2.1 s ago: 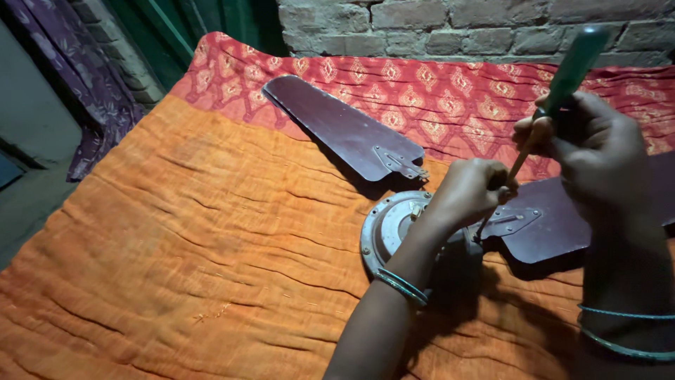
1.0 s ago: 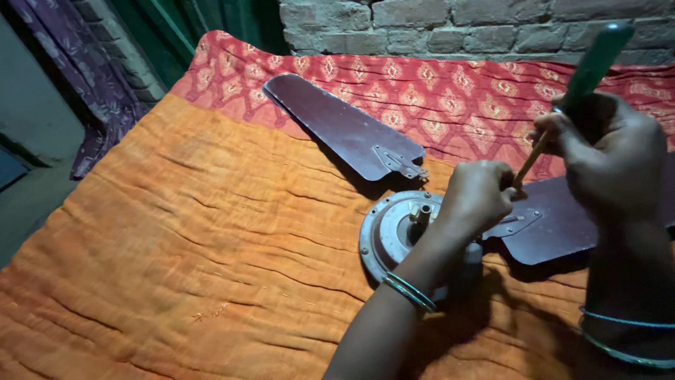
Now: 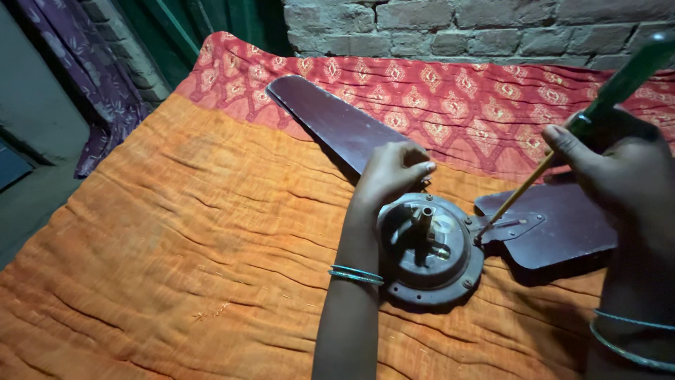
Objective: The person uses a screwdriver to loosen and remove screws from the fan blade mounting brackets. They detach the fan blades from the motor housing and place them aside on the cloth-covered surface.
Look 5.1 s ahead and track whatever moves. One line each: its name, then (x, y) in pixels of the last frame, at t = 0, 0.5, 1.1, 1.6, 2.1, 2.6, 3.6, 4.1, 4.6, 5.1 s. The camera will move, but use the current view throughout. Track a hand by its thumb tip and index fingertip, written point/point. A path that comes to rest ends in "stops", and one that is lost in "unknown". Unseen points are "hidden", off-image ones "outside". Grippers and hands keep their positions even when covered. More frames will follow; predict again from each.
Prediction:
green-handled screwdriver: (564, 144) (559, 163) (617, 157) (546, 154) (443, 132) (380, 132) (363, 134) (365, 131) (387, 128) (496, 137)
small metal screw: (478, 241) (478, 241) (478, 241) (478, 241) (478, 241) (478, 241) (533, 164) (514, 177) (507, 174) (507, 174)
left hand: (434, 165)/(427, 163) (506, 205)/(498, 182) (476, 193)/(470, 175) (490, 164)/(476, 142) (406, 102)/(420, 113) (325, 103)/(338, 113) (322, 104)/(333, 112) (333, 102)/(340, 106) (367, 92)/(372, 104) (515, 122)/(510, 115)
right hand: (551, 136)/(559, 140) (562, 156)/(557, 134) (636, 131)/(643, 115) (548, 173)/(547, 146) (514, 179)/(524, 150) (520, 253)/(510, 237) (547, 163)/(545, 165) (519, 177)/(523, 172) (524, 155)/(523, 151) (514, 174)/(500, 147)

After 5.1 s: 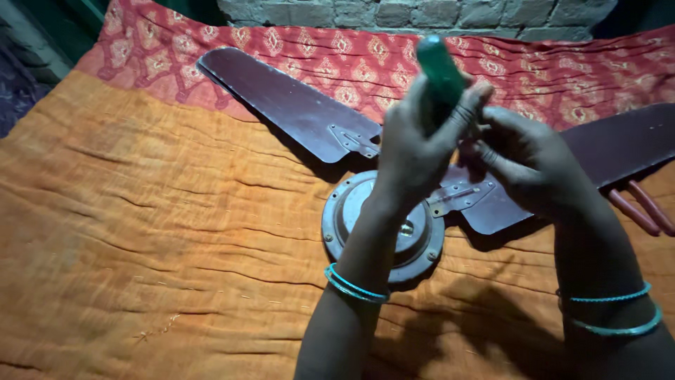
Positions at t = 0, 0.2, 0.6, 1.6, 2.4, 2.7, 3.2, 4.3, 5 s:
green-handled screwdriver: (456, 114) (528, 99) (555, 117) (531, 120) (525, 120) (525, 120) (521, 121) (504, 103) (475, 104)
left hand: (479, 97)/(472, 89) (465, 120)/(450, 100) (407, 134)/(387, 128) (378, 171)/(379, 164) (378, 173)/(378, 168) (378, 174)/(378, 169) (378, 174)/(377, 171) (444, 141)/(442, 112) (497, 37)/(490, 8)
right hand: (474, 153)/(459, 125) (511, 113)/(505, 102) (595, 78)/(559, 78) (585, 77)/(539, 112) (582, 91)/(541, 118) (569, 81)/(537, 109) (565, 83)/(531, 109) (510, 46)/(505, 77) (460, 49)/(452, 70)

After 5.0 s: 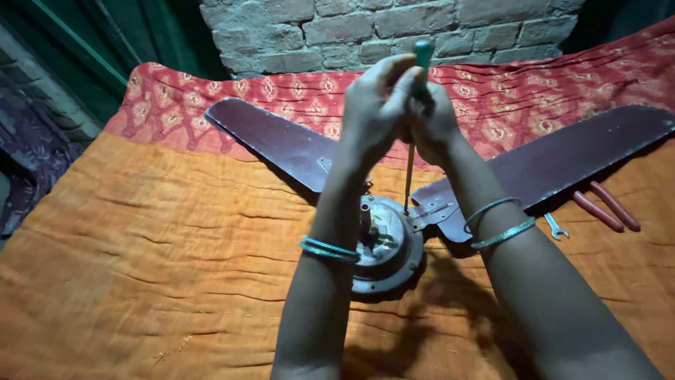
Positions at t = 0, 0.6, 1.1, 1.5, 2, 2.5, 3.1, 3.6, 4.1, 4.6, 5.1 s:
green-handled screwdriver: (416, 125) (410, 131) (398, 127) (390, 120) (398, 127) (400, 129) (403, 135) (429, 129) (443, 118) (449, 124) (426, 133)
left hand: (417, 74)/(412, 54) (413, 77)/(414, 57) (401, 64)/(396, 53) (380, 53)/(385, 34) (399, 69)/(401, 59) (411, 64)/(408, 61) (418, 66)/(415, 91) (470, 44)/(447, 92) (489, 25)/(481, 70) (481, 20)/(478, 51) (459, 41)/(439, 81)
right hand: (398, 84)/(396, 100) (395, 175)/(400, 173) (401, 195)/(396, 187) (405, 194)/(399, 185) (403, 195)/(396, 187) (399, 197)/(396, 190) (399, 176)/(394, 148) (395, 157)/(407, 165) (405, 141)/(409, 152) (401, 139)/(404, 154) (399, 130)/(413, 142)

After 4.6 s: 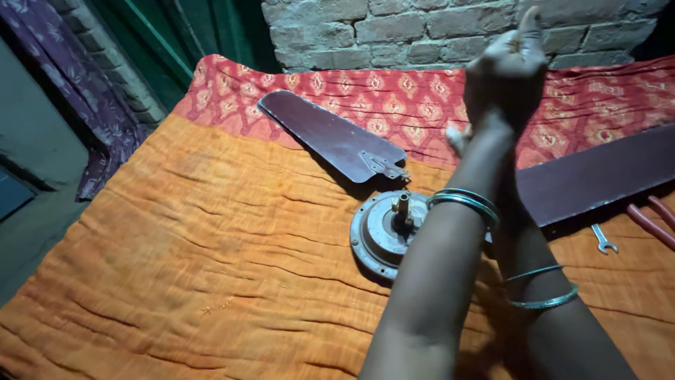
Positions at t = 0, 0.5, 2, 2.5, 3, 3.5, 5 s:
green-handled screwdriver: (490, 118) (466, 126) (484, 125) (450, 131) (468, 124) (457, 126) (467, 129)
left hand: (531, 13)/(528, 45) (507, 33)/(483, 73) (553, 37)/(523, 81) (470, 34)/(471, 60) (521, 36)/(519, 60) (494, 46)/(499, 70) (481, 113)/(486, 93)
right hand: (440, 131)/(442, 146) (439, 123)/(452, 135) (452, 122)/(461, 134) (437, 43)/(433, 57) (444, 86)/(438, 101) (447, 115)/(443, 131) (450, 136)/(446, 156)

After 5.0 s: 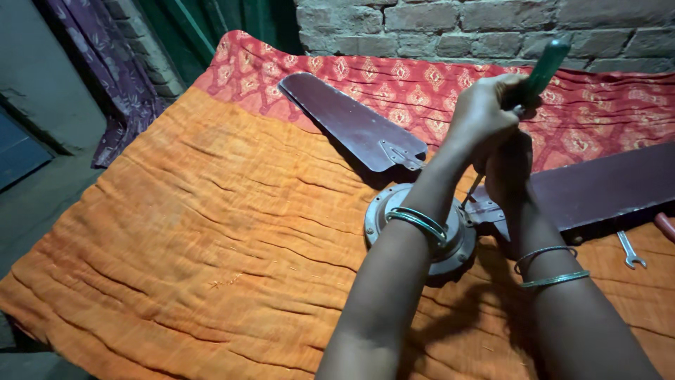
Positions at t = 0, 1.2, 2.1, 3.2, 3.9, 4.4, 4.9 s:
left hand: (530, 108)/(537, 87) (529, 104)/(521, 98) (509, 109)/(512, 93) (532, 99)/(543, 93) (533, 106)/(544, 100) (532, 111)/(531, 99) (524, 111)/(519, 104)
right hand: (490, 130)/(482, 151) (507, 129)/(488, 121) (479, 126)/(479, 147) (486, 133)/(488, 160) stops

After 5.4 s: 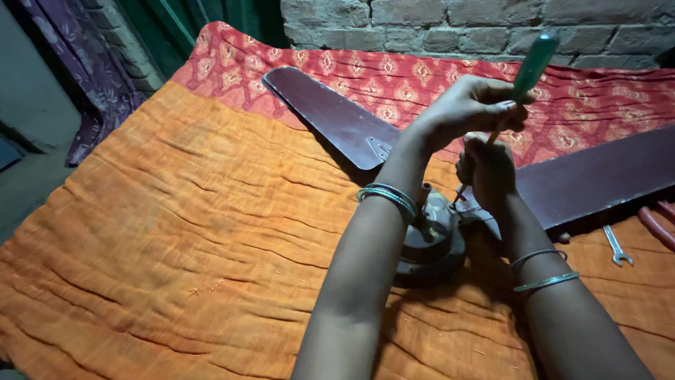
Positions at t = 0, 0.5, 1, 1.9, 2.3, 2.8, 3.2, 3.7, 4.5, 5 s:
green-handled screwdriver: (503, 118) (507, 120) (495, 120) (498, 115) (498, 115) (503, 113) (491, 113) (493, 118) (498, 116) (486, 113)
left hand: (515, 107)/(528, 97) (524, 109)/(525, 101) (510, 111)/(513, 97) (515, 104)/(510, 97) (513, 95)/(526, 89) (517, 96)/(523, 83) (509, 101)/(508, 87) (508, 102)/(522, 92) (506, 103)/(512, 87) (502, 103)/(503, 83)
right hand: (470, 140)/(477, 159) (478, 135)/(476, 156) (469, 140)/(470, 161) (468, 139)/(468, 162) (462, 144)/(467, 164) (464, 145)/(466, 163) (463, 147)/(463, 166) (456, 145)/(463, 167) (457, 152)/(457, 171) (452, 157)/(452, 181)

